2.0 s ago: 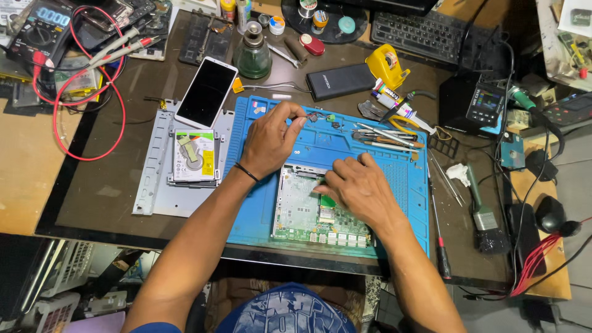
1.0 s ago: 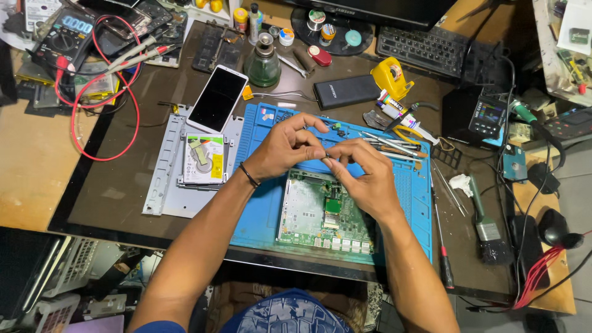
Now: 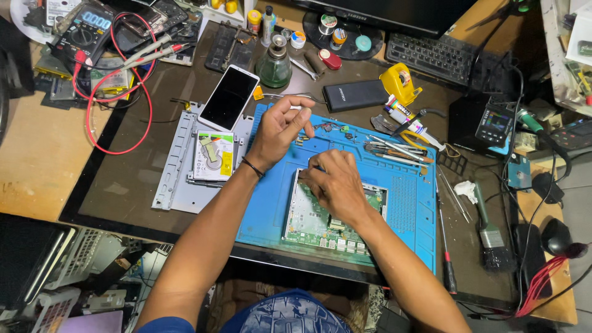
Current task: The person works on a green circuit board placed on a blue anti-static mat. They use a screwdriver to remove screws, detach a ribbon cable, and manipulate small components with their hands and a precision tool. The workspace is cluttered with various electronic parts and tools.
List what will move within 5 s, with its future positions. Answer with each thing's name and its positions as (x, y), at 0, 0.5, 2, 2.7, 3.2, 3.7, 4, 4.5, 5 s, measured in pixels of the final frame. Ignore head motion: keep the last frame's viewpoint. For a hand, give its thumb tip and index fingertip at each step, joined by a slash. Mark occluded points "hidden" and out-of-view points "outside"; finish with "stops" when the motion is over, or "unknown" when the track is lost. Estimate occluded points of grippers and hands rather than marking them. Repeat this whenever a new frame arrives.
left hand: (309, 111)/(314, 104) (309, 110)/(316, 105) (307, 110)/(314, 104) (298, 144)/(300, 139) (299, 141)/(296, 140) (288, 135)/(293, 138) (291, 134)/(294, 140) stops
right hand: (303, 177)/(309, 181) (299, 175)/(306, 177) (301, 176)/(305, 176) (329, 189)/(320, 185) unknown

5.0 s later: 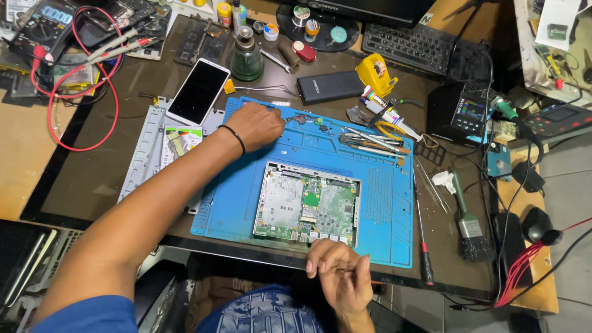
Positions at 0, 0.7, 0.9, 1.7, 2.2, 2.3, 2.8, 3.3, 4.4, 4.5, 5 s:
small brass standoff screw: hidden hidden hidden (267, 200) (231, 201) (232, 203) (232, 204) (234, 203) (288, 222) (300, 219) hidden
left hand: (269, 125)/(268, 131) (272, 128)/(271, 126) (278, 135)/(278, 134) (267, 202)/(271, 194) (225, 198)/(229, 194) (226, 197)/(230, 194) (227, 198)/(231, 196) (229, 198)/(232, 196) (274, 222)/(274, 215) (247, 203)/(248, 209) (236, 202)/(238, 182)
right hand: (366, 256)/(323, 273) (302, 265)/(302, 268) (317, 247)/(319, 249) (304, 219)/(300, 213) (260, 218)/(258, 216) (258, 218)/(258, 218) (257, 218)/(263, 217) (256, 218)/(262, 215) (294, 222)/(287, 222) (306, 219)/(306, 219) (302, 225)/(305, 225)

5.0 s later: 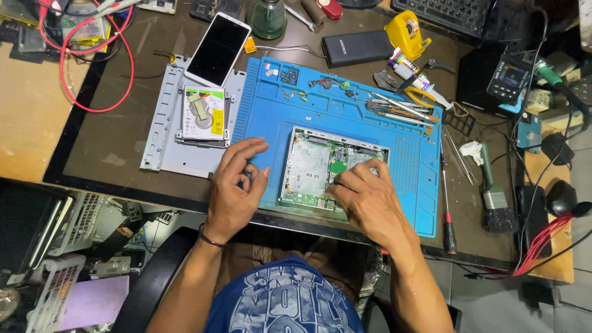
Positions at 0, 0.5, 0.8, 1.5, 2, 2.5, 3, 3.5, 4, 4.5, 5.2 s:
left hand: (265, 168)/(268, 147) (280, 149)/(286, 131) (293, 105)/(300, 102) (320, 106)/(322, 104) (354, 214)/(349, 205) (318, 174)/(318, 154) (302, 166)/(304, 150) (299, 163)/(302, 146) (287, 121)/(289, 113) (283, 94)/(286, 102) (296, 100)/(289, 99)
right hand: (331, 194)/(333, 194) (335, 194)/(335, 193) (325, 190)/(338, 195) (395, 176)/(393, 174) (361, 221)/(359, 216) (400, 195)/(403, 198) (392, 206)/(381, 204) (393, 209)/(385, 208) (407, 200)/(400, 198) (395, 214)/(386, 206) (399, 198)/(392, 193)

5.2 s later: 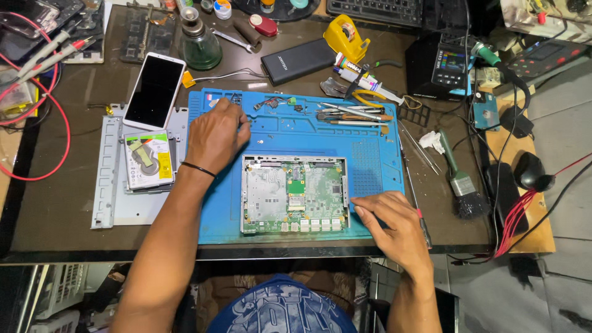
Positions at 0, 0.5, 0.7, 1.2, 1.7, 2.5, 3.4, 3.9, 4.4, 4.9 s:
slim gray precision screwdriver: (350, 111) (350, 111) (350, 111) (350, 111) (350, 111) (350, 111) (350, 111) (385, 152) (340, 204) (324, 207)
left hand: (244, 125)/(238, 126) (281, 149)/(280, 145) (274, 134)/(276, 133) (268, 133)/(267, 133) (270, 136)/(269, 136) (269, 135)/(268, 135) (267, 130)/(273, 121) (288, 180)/(295, 163) (284, 213)/(282, 204) (292, 217)/(284, 214)
right hand: (357, 210)/(349, 206) (286, 146)/(279, 142) (325, 152)/(315, 148) (348, 164)/(346, 167) (353, 166)/(348, 169) (371, 166)/(370, 153) (369, 118)/(371, 113) (411, 146)/(407, 143) (336, 208)/(359, 190) (320, 211)/(337, 195)

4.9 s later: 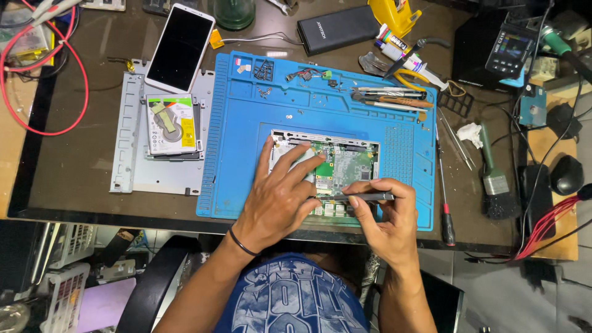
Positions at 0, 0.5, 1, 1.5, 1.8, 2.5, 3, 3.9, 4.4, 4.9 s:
slim gray precision screwdriver: (359, 196) (348, 202) (332, 199) (340, 199) (344, 200) (333, 198) (334, 198) (329, 204) (329, 204) (346, 195)
left hand: (319, 201)/(311, 197) (314, 202)/(311, 199) (328, 220)/(323, 189) (333, 203)/(337, 199) (339, 200)/(333, 198) (332, 203)/(331, 202) (332, 204)/(331, 202) (268, 155)/(274, 137) (266, 157)/(269, 134) (271, 160)/(275, 131)
right hand: (353, 199)/(375, 185) (337, 205)/(351, 195) (321, 209)/(355, 203) (366, 207)/(370, 213) (329, 215)/(366, 201) (356, 204)/(348, 203) (345, 211)/(339, 201) (328, 211)/(349, 203) (324, 212)/(354, 201) (341, 201)/(341, 192)

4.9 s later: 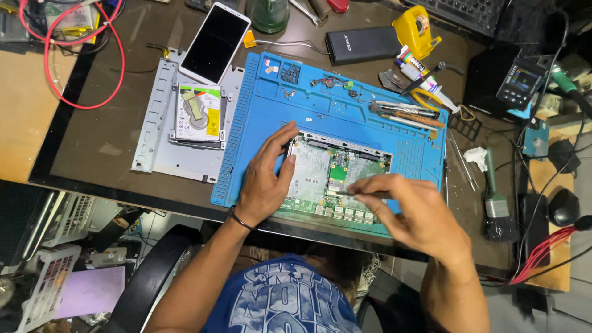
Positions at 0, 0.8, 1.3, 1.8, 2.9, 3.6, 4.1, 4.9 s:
slim gray precision screwdriver: (364, 194) (372, 199) (368, 199) (365, 198) (369, 152) (357, 147) (352, 147) (357, 150)
left hand: (292, 156)/(299, 130) (332, 203)/(326, 193) (341, 195)/(336, 195) (339, 198)/(337, 195) (303, 156)/(305, 134) (297, 156)/(304, 136) stops
right hand: (357, 200)/(360, 191) (365, 199)/(374, 195) (373, 199)/(384, 200) (378, 207)/(390, 205) (361, 157)/(376, 141) (352, 155)/(372, 147) (347, 149)/(373, 139) (348, 160)/(379, 145)

